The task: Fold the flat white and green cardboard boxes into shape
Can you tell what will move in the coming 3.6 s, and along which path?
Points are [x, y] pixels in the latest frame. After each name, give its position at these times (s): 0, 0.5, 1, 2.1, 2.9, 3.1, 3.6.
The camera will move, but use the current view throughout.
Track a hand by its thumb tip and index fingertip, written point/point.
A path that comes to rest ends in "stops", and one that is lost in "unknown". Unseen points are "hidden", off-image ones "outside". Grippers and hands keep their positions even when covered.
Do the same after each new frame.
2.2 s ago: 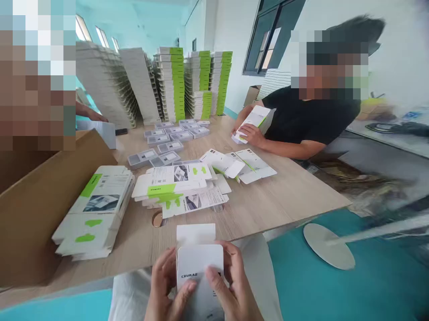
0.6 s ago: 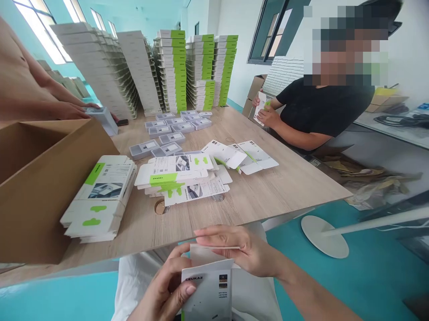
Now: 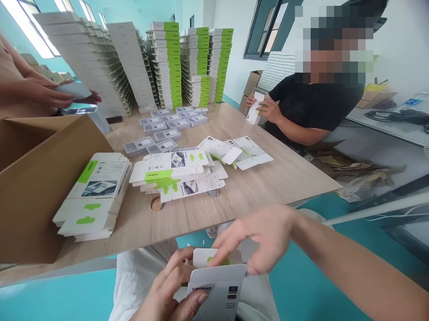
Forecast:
white and green cardboard box: [214, 290] [211, 294] [205, 294] [195, 271] [201, 279] [200, 280] [196, 281]
left hand: [198, 289]/[205, 274] [199, 298]/[196, 270] [191, 288]/[194, 267] [179, 262]/[187, 248] [178, 268]/[180, 248] [182, 270]/[184, 252] [185, 262]/[184, 251]
right hand: [242, 273]/[204, 269] [205, 269]/[211, 259] [192, 254]/[200, 262] [206, 246]/[205, 252] [205, 256]/[202, 254] [211, 244]/[205, 257] [204, 245]/[206, 259]

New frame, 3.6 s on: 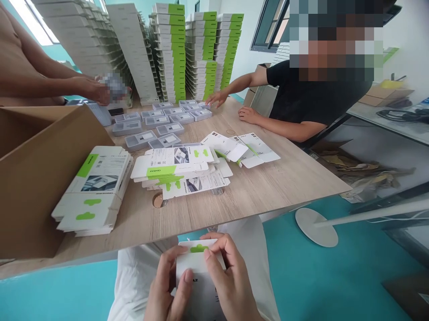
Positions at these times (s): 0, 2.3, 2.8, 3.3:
white and green cardboard box: [200, 284] [192, 237] [192, 226] [191, 227]
left hand: [188, 264]/[186, 251] [170, 217]/[184, 224] [174, 212]/[184, 217] [169, 198]/[173, 190]

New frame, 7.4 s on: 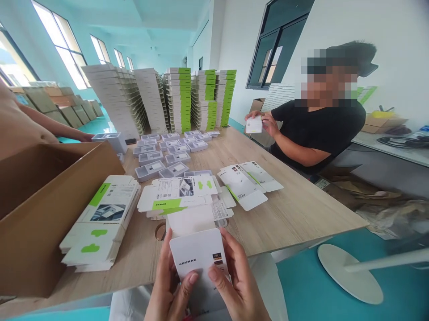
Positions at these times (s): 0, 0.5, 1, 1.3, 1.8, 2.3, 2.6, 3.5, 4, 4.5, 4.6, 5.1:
white and green cardboard box: [200, 267] [200, 293] [195, 313] [201, 318] outside outside outside outside [197, 316] [192, 313] [193, 320] [199, 313]
right hand: [215, 265]/[215, 232] [224, 296]/[220, 264] outside/[211, 288] [214, 263]/[209, 232] unknown

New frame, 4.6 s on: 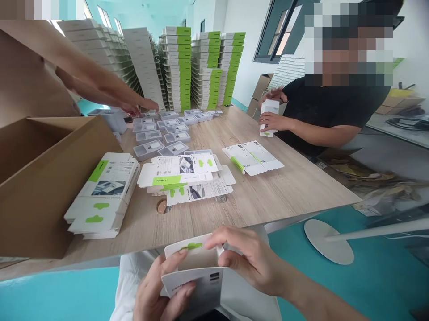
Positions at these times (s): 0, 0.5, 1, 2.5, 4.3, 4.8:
white and green cardboard box: [194, 276] [200, 271] [194, 271] [197, 277] [192, 246] [207, 247]
left hand: [187, 281]/[184, 253] [192, 289]/[192, 260] [188, 251]/[189, 246] [196, 249]/[196, 235] [171, 231]/[183, 235] [213, 252]/[205, 234]
right hand: [218, 252]/[208, 253] [208, 256]/[204, 257] [207, 227]/[214, 252] [204, 235]/[202, 232] [215, 230]/[198, 237] [234, 235]/[235, 225]

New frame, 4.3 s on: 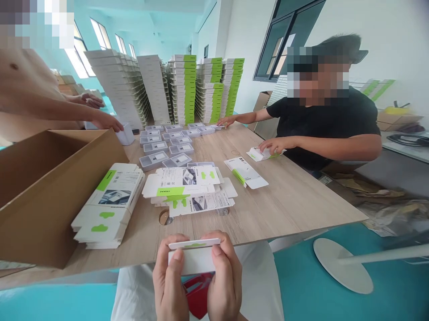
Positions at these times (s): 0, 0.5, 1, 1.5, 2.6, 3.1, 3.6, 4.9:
white and green cardboard box: [194, 259] [209, 260] [204, 263] [202, 256] [196, 259] [191, 232] [251, 173] [236, 168]
white and green cardboard box: [182, 180] [182, 180] [182, 180] [182, 180] [182, 180] [182, 180] [182, 180] [194, 241]
left hand: [174, 242]/[185, 247] [215, 266]/[207, 247] [202, 262]/[202, 250] [204, 259]/[199, 265] [193, 235]/[188, 233] [196, 235]/[195, 234] [191, 221]/[193, 219] unknown
right hand: [217, 243]/[200, 249] [236, 248]/[236, 238] [214, 265]/[202, 259] [212, 268]/[194, 249] [217, 233]/[205, 227] [208, 229]/[199, 222] [262, 174]/[261, 181] [209, 208]/[213, 203]

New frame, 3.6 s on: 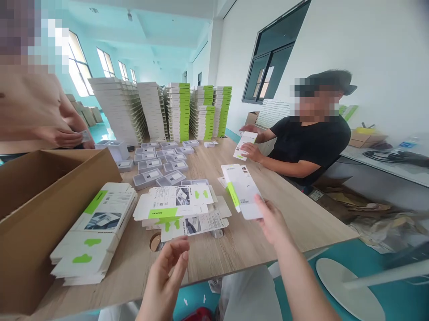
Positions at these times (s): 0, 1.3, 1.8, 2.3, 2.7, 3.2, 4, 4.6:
white and green cardboard box: [243, 191] [228, 187] stops
white and green cardboard box: [174, 200] [186, 269] [183, 290] [191, 277] [194, 281] [191, 282] [191, 309] outside
right hand: [253, 192]/[252, 199] [201, 230]/[205, 225] [194, 254]/[206, 259] [209, 225]/[207, 213] [205, 250]/[189, 255] [198, 249]/[190, 247] [202, 285]/[197, 290] [215, 249]/[187, 257]

